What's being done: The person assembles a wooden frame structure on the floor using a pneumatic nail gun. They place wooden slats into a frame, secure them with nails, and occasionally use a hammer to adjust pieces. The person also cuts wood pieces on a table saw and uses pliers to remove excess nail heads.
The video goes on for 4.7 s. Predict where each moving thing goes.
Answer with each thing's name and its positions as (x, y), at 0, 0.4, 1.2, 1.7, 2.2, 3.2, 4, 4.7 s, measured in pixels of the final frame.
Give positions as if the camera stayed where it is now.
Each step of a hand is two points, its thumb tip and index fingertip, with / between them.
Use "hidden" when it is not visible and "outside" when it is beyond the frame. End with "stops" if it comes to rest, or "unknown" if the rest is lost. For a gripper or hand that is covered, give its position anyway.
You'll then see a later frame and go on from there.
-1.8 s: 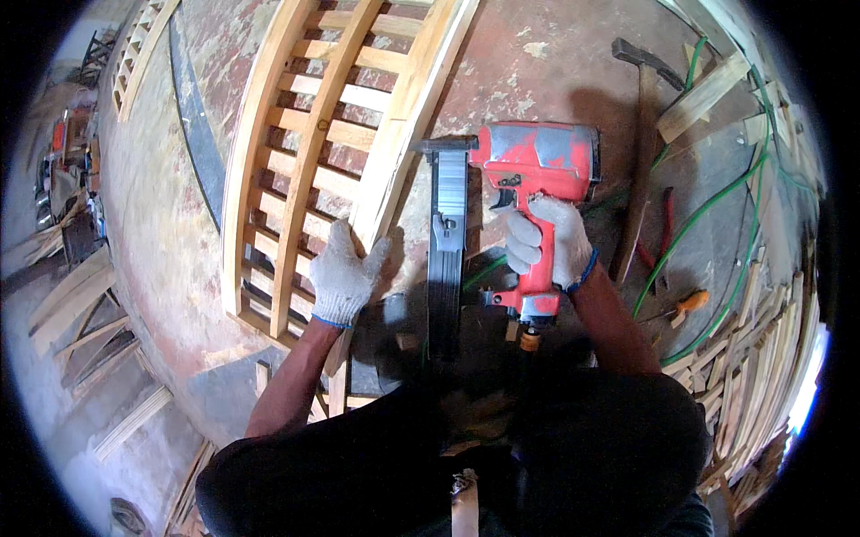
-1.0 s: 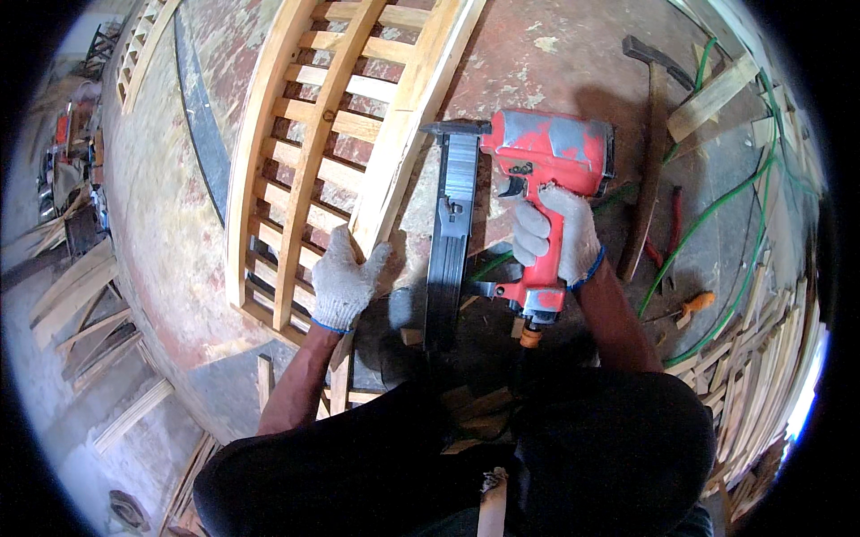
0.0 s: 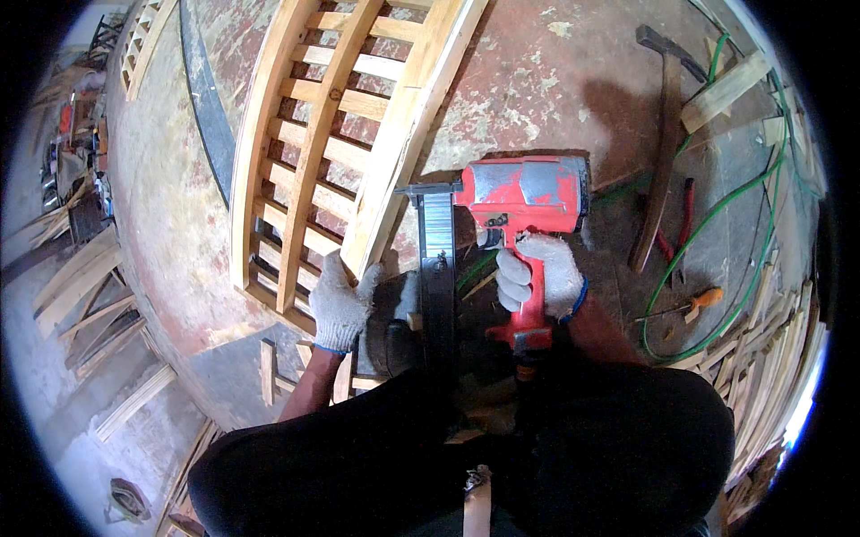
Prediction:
slatted wooden frame: (339, 78) (338, 78) (334, 48) (328, 56) (326, 55) (336, 89) (331, 86) (315, 73)
red pneumatic nail gun: (508, 231) (509, 233) (518, 205) (506, 212) (513, 219) (519, 269) (515, 270) (530, 259)
left hand: (377, 267)/(346, 259) (381, 266)/(349, 266) (386, 248)/(353, 249) (385, 258)/(356, 260) (381, 255)/(353, 257) (425, 173)/(383, 156) (422, 173)/(382, 156) (378, 150)/(354, 112)
right hand: (526, 234)/(528, 271) (525, 236)/(519, 264) (533, 206)/(520, 231) (523, 211)/(512, 234) (526, 224)/(506, 238) (535, 279)/(538, 298) (525, 282)/(530, 300) (543, 276)/(537, 270)

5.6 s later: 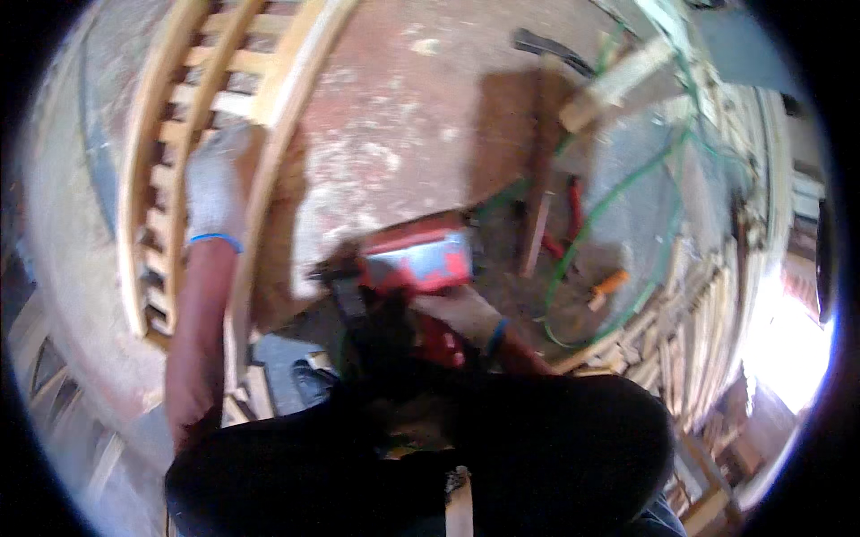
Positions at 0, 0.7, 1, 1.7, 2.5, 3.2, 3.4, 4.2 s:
slatted wooden frame: (208, 91) (238, 78) (171, 152) (151, 210) (150, 212) (152, 188) (152, 188) (153, 181)
red-handled pliers: (567, 231) (567, 231) (573, 226) (381, 267) (371, 117) (323, 109) (325, 107) (312, 137)
left hand: (252, 136)/(258, 131) (246, 133)/(244, 121) (254, 152)/(254, 137) (295, 244)/(362, 223) (273, 199)/(232, 167) (268, 203)/(230, 168) (267, 201)/(231, 167) (270, 208)/(230, 170)
right hand: (417, 305)/(415, 300) (566, 224)/(577, 212) (580, 200)/(589, 196) (469, 290)/(485, 264) (414, 161)/(401, 128) (374, 108)/(352, 74) (378, 109)/(352, 76) (362, 208)/(329, 203)

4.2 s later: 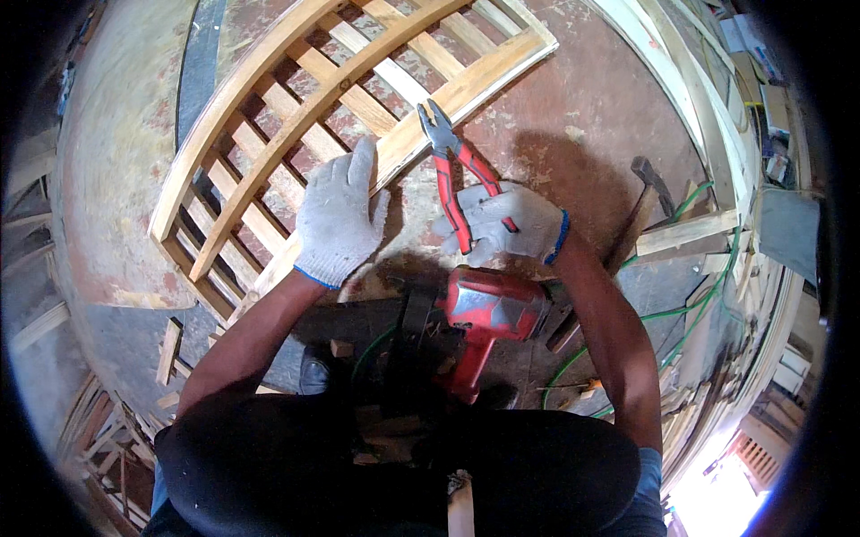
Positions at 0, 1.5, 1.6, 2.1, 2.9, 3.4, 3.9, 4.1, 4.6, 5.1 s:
slatted wooden frame: (309, 107) (315, 114) (310, 110) (274, 138) (289, 127) (295, 111) (293, 194) (273, 275) (312, 174) (270, 83)
red-handled pliers: (450, 154) (588, 180) stops
wooden-handled hammer: (623, 242) (623, 242) (617, 242) (659, 231) (520, 161) (603, 298) (592, 338) stops
left hand: (380, 195)/(363, 139) (377, 195)/(361, 138) (378, 194)/(362, 138) (381, 192)/(365, 139) (384, 193)/(366, 138) (383, 192)/(364, 140) (282, 278)/(272, 185) (178, 301)/(198, 222) (76, 196)/(90, 166) (188, 152)/(179, 132)
right hand: (472, 243)/(445, 223) (611, 232)/(613, 223) (610, 249)/(632, 247) (615, 275)/(618, 274) (564, 224)/(574, 207) (575, 321)/(575, 316) (608, 331)/(604, 326) (646, 260)/(629, 239) (597, 122)/(575, 101) (530, 100)/(533, 96)

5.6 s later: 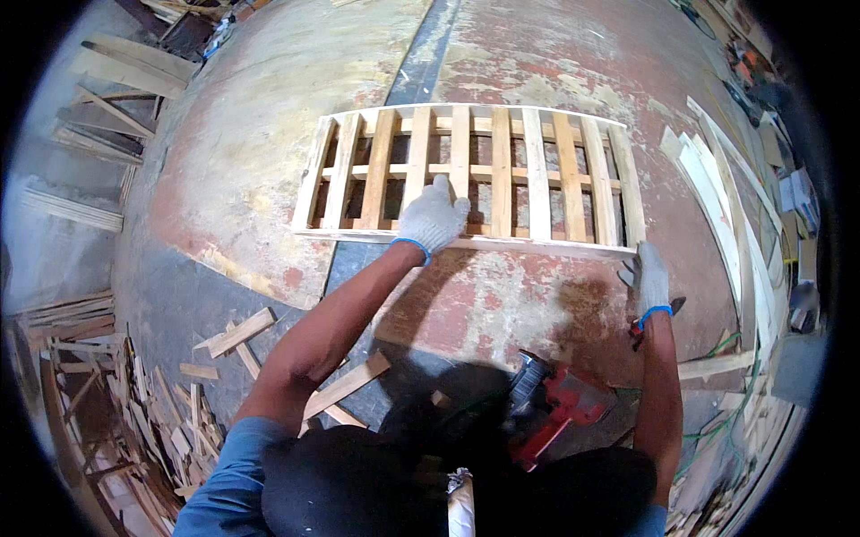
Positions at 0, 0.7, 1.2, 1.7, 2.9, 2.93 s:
slatted wooden frame: (470, 175) (459, 240) (459, 240) (461, 237) (543, 197) (549, 197)
left hand: (468, 199)/(445, 195) (443, 259)/(426, 251) (442, 260)/(427, 250) (291, 212)/(285, 208) (378, 156)/(363, 168) (378, 156)/(362, 168)
right hand: (643, 244)/(635, 244) (603, 349)/(598, 340) (608, 340)/(609, 332) (619, 288)/(616, 281) (683, 237)/(684, 240) (682, 233)/(683, 236)

